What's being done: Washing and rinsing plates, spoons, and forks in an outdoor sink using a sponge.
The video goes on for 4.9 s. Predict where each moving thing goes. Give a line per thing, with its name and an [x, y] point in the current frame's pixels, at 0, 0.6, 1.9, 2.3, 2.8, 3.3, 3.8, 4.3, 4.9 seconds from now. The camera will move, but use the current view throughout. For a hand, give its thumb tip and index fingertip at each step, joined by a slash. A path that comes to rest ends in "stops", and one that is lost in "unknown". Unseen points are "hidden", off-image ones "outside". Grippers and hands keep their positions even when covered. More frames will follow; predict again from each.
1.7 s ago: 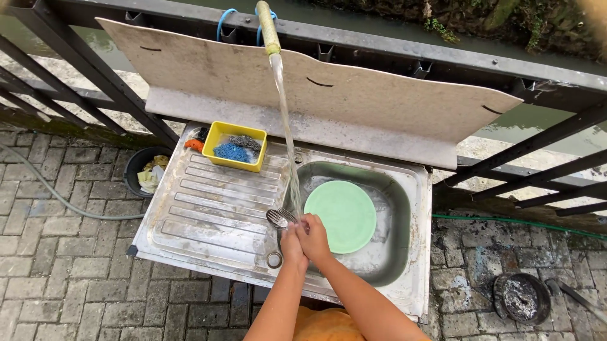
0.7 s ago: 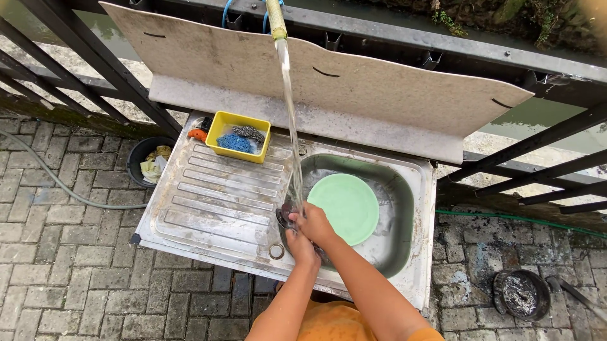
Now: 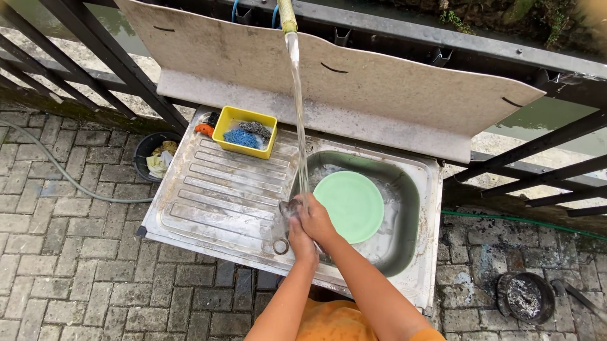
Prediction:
bunch of metal spoons and forks: [293, 214] [302, 210] [295, 227] [296, 229] [288, 234] [284, 229] [290, 219] [279, 193] [276, 207]
light green plate: [348, 207] [348, 207] [343, 206] [339, 201] [323, 210] [324, 215] [311, 203] [313, 209] [302, 183]
left hand: [291, 217]/[301, 210] [306, 214]/[306, 210] [297, 216]/[300, 215] [299, 220]/[302, 219] [295, 212]/[296, 220] [296, 220]/[296, 226] [307, 215]/[308, 210] [287, 190]/[293, 196] [289, 203]/[290, 196]
right hand: [298, 210]/[298, 198] [291, 205]/[292, 207] [361, 223]/[379, 226] [362, 212]/[372, 219] [356, 214]/[366, 215] [302, 207]/[310, 189] [313, 193]/[316, 195] [322, 194]/[326, 208] [300, 186]/[301, 177]

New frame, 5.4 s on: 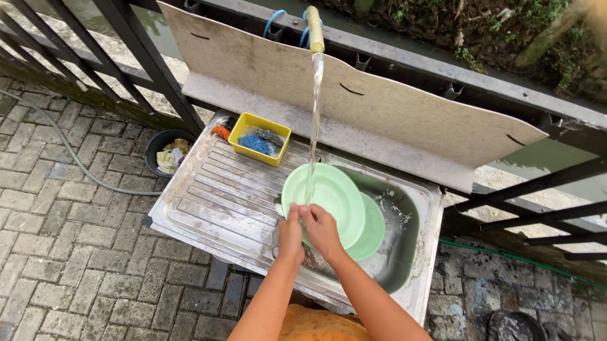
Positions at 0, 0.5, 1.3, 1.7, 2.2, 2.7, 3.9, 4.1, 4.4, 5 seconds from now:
bunch of metal spoons and forks: [258, 206] [233, 198] [186, 229] [233, 210] [230, 220] stops
light green plate: [323, 207] [266, 199] [221, 217] stops
light green plate: [361, 230] [361, 230] [350, 234] [343, 229] [335, 220] [330, 221] [318, 219] [313, 200] [316, 182] [264, 205]
left hand: [297, 206]/[302, 209] [251, 210]/[246, 207] [194, 237]/[186, 239] [244, 220]/[231, 217] [247, 217]/[232, 210] [294, 204]/[291, 207] [297, 197]/[297, 183] [295, 201]/[307, 196] [305, 201]/[300, 188] [246, 206]/[240, 194]
right hand: [303, 212]/[303, 213] [366, 229]/[389, 225] [361, 232]/[391, 229] [362, 234]/[371, 236] [359, 211]/[369, 209] [358, 219]/[365, 218] [315, 208]/[313, 205] [324, 191]/[320, 183] [313, 181]/[316, 171] [282, 212]/[289, 201]

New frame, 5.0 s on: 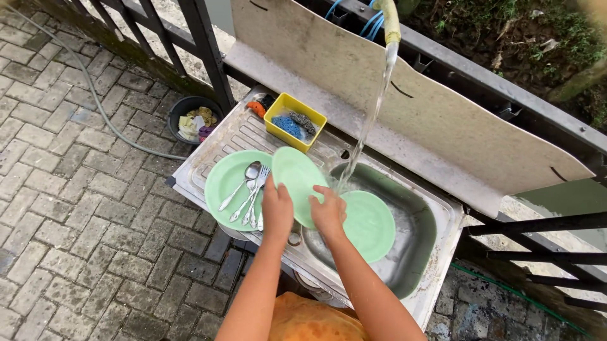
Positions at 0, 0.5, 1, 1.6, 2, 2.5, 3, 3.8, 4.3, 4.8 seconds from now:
light green plate: [302, 187] [246, 196] [252, 180] stops
light green plate: [360, 226] [360, 226] [360, 226] [356, 224] [364, 226] [343, 213] [343, 194] [349, 181] [331, 203] [248, 188]
left hand: [281, 184]/[275, 170] [225, 192]/[206, 187] [322, 219]/[322, 216] [321, 218]/[318, 220] [334, 217]/[337, 219] [317, 199]/[317, 195] [333, 199]/[336, 195] [330, 191]/[331, 183] [310, 196]/[311, 189] [221, 194]/[215, 191]
right hand: [311, 198]/[318, 188] [281, 205]/[288, 193] [356, 225]/[358, 222] [382, 233]/[387, 236] [392, 225]/[404, 225] [322, 208]/[328, 192] [342, 193]/[329, 193] [347, 185]/[343, 183] [323, 209]/[324, 214] [292, 193]/[297, 190]

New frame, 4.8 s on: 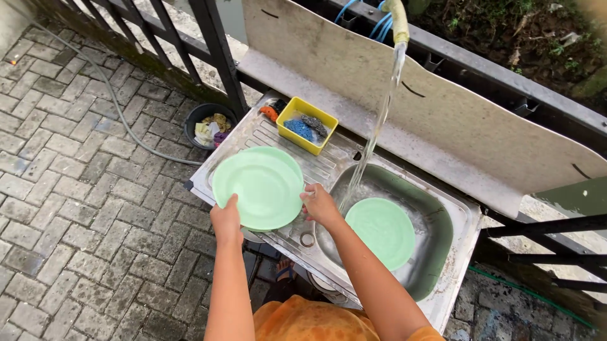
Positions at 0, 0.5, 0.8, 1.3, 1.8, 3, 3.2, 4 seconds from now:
light green plate: [378, 234] [378, 234] [378, 234] [362, 220] [357, 208] [366, 178] [363, 191] [251, 178]
left hand: [232, 194]/[227, 192] [320, 212]/[318, 212] [348, 234]/[341, 233] [335, 217]/[337, 218] [329, 199]/[327, 200] [340, 184]/[345, 173] [340, 185]/[341, 176] [228, 180]/[213, 177]
right hand: [301, 193]/[306, 191] [331, 233]/[330, 235] [382, 235]/[379, 235] [376, 228]/[375, 223] [326, 201]/[336, 183] [352, 185]/[346, 184] [346, 191]/[338, 192] [291, 177]/[303, 164]

